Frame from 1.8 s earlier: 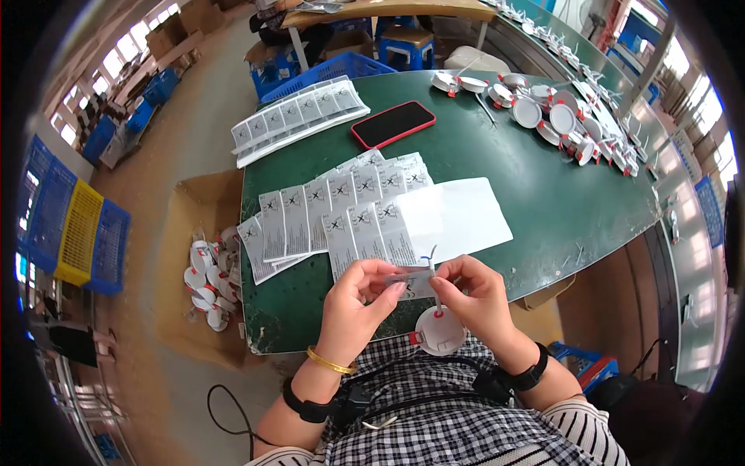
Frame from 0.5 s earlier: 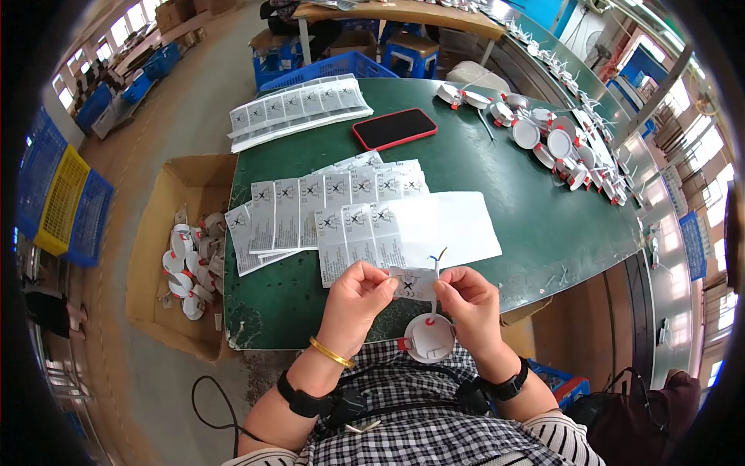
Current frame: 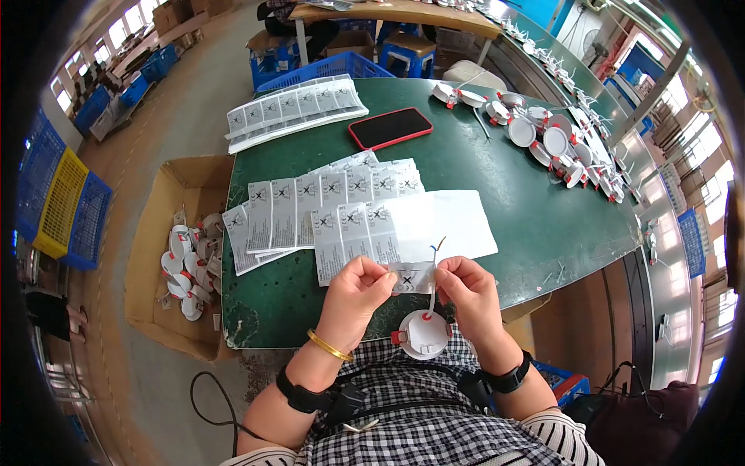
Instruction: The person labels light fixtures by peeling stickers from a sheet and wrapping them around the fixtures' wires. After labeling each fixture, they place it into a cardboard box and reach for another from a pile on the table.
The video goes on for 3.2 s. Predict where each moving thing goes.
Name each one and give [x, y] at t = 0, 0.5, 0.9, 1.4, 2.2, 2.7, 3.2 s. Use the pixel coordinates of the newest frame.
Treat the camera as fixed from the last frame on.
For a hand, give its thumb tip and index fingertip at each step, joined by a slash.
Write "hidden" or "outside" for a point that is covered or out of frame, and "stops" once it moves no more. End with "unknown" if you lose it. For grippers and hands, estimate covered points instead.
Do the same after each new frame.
white round light fixture with red clips: [424, 334] [420, 331] [440, 320] [432, 334] [465, 339] [475, 333] [480, 333]
silver printed label: [412, 278] [415, 277] [435, 270] [433, 277] [434, 310] [436, 303] [439, 306]
left hand: [393, 278]/[385, 277] [396, 274]/[389, 274] [408, 264]/[406, 254] [418, 277]/[425, 282] [446, 294]/[440, 292] [435, 289]/[432, 290] [435, 308]/[433, 308]
right hand: [436, 275]/[436, 276] [436, 277]/[435, 279] [458, 268]/[456, 271] [458, 277]/[451, 280] [453, 305]/[455, 290] [462, 311]/[456, 307] [469, 310]/[462, 308]

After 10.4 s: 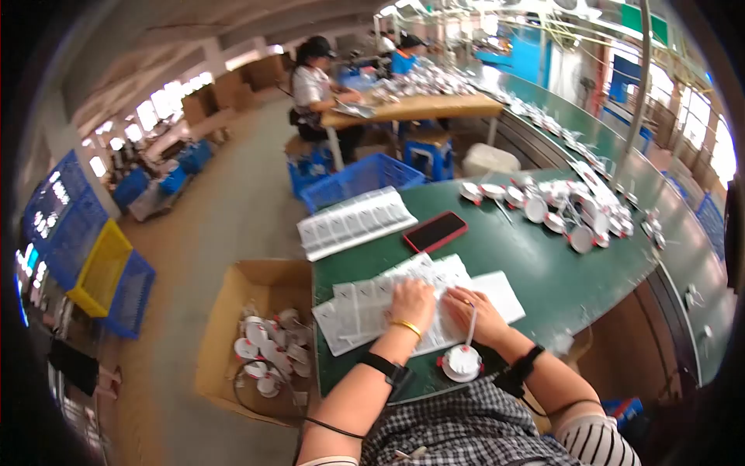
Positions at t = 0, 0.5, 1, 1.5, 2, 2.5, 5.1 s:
white round light fixture with red clips: [461, 363] [461, 363] [461, 363] [461, 363] [461, 363] [460, 378] [464, 378]
silver printed label: hidden hidden [448, 373] [474, 371] [477, 364] [461, 338] [461, 330]
left hand: [429, 297]/[427, 293] [428, 306]/[426, 304] [397, 375]/[399, 368] [453, 386]/[443, 356] [467, 375]/[463, 367] [461, 340]/[455, 336] [453, 329]/[448, 330]
right hand: [452, 315]/[447, 299] [455, 317]/[448, 300] [509, 320]/[497, 306] [499, 363]/[489, 356] [499, 352]/[488, 346] [468, 357]/[464, 350] [467, 357]/[465, 354]

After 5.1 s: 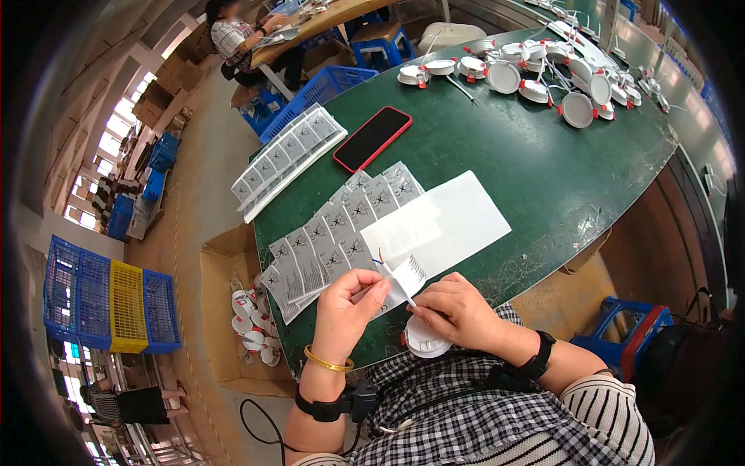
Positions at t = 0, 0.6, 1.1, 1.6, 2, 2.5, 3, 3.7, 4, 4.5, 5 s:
silver printed label: [399, 281] [400, 281] [402, 281] [392, 283] [384, 288] [383, 291] [386, 291] [391, 289] [391, 290] [396, 290] [399, 290]
left hand: [384, 284]/[383, 283] [385, 285]/[384, 284] [385, 288]/[384, 287] [384, 289]/[383, 288] [382, 287]/[382, 285] [375, 297]/[369, 284] [368, 299]/[368, 294] [372, 292]/[370, 292] [372, 293]/[370, 292] [376, 293]/[373, 294] [379, 291]/[377, 293]
right hand: [419, 314]/[417, 309] [421, 315]/[417, 308] [426, 314]/[428, 304] [409, 301]/[410, 293] [402, 295]/[406, 287] [402, 293]/[410, 288] [408, 291]/[416, 285] [411, 289]/[417, 285] [411, 286]/[416, 284] [418, 281]/[423, 281] [419, 282]/[425, 280]

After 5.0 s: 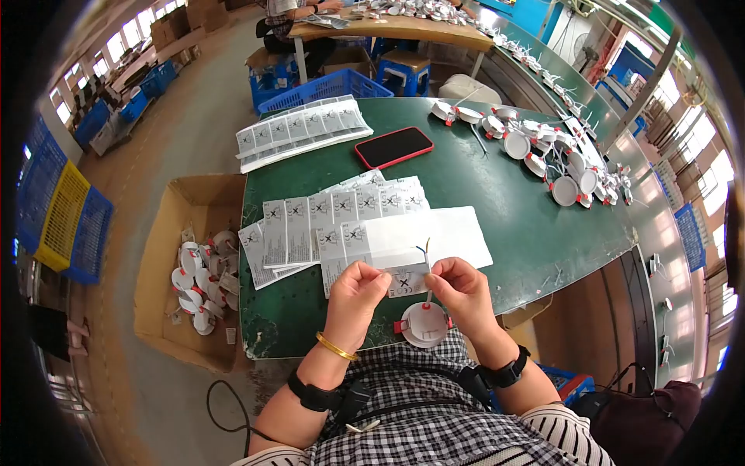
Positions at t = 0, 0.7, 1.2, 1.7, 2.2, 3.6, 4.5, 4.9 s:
white round light fixture with red clips: [425, 324] [430, 359] [437, 397] [438, 384] [420, 378] [427, 402] [449, 372] [299, 285]
silver printed label: [406, 281] [412, 306] [417, 344] [409, 343] hidden [394, 346] [410, 321] [252, 286]
left hand: [387, 277]/[382, 279] [390, 304]/[368, 295] [423, 355]/[423, 338] [395, 333]/[394, 331] [417, 330]/[411, 325] [375, 351]/[381, 337] [410, 319]/[406, 320] [257, 297]/[253, 286]
right hand: [428, 278]/[431, 278] [442, 304]/[440, 306] [451, 348]/[448, 345] [433, 341]/[433, 340] [427, 332]/[430, 328] [419, 352]/[423, 358] [435, 326]/[436, 329] [523, 217]/[524, 204]

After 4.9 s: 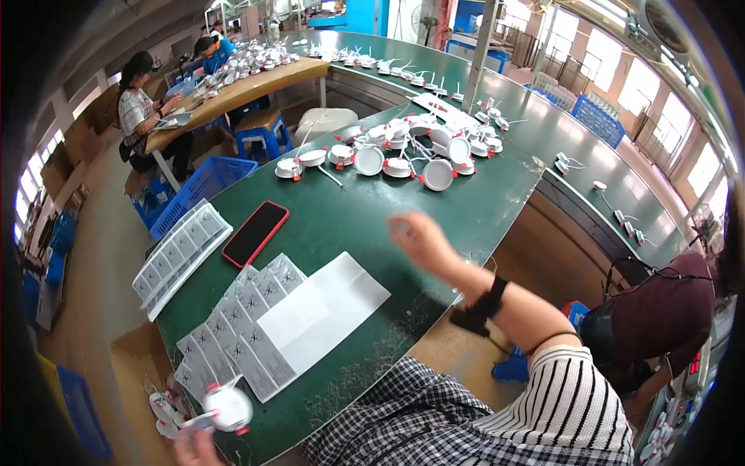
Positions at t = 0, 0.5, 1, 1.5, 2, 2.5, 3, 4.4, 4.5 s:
white round light fixture with red clips: [438, 175] [424, 189] [387, 232] [343, 387] [326, 406] [326, 405] [325, 402] [321, 416] [321, 416]
silver printed label: [268, 355] [268, 355] [268, 355] [268, 355] [268, 355] [268, 355] [268, 355] [253, 418] [265, 433]
left hand: [203, 432]/[197, 424] [155, 442]/[150, 439] [207, 426]/[201, 414] [368, 418]/[362, 393] [345, 415]/[336, 395] [346, 410]/[341, 392] [349, 413]/[340, 390] [230, 439]/[226, 433] [243, 446]/[239, 438]
right hand: [393, 237]/[389, 224] [440, 187]/[437, 180] [421, 253]/[420, 245] [386, 365]/[377, 360] [310, 371]/[302, 367] [303, 364]/[293, 353] [284, 321]/[268, 306] [293, 329]/[277, 307] [314, 343]/[298, 317]

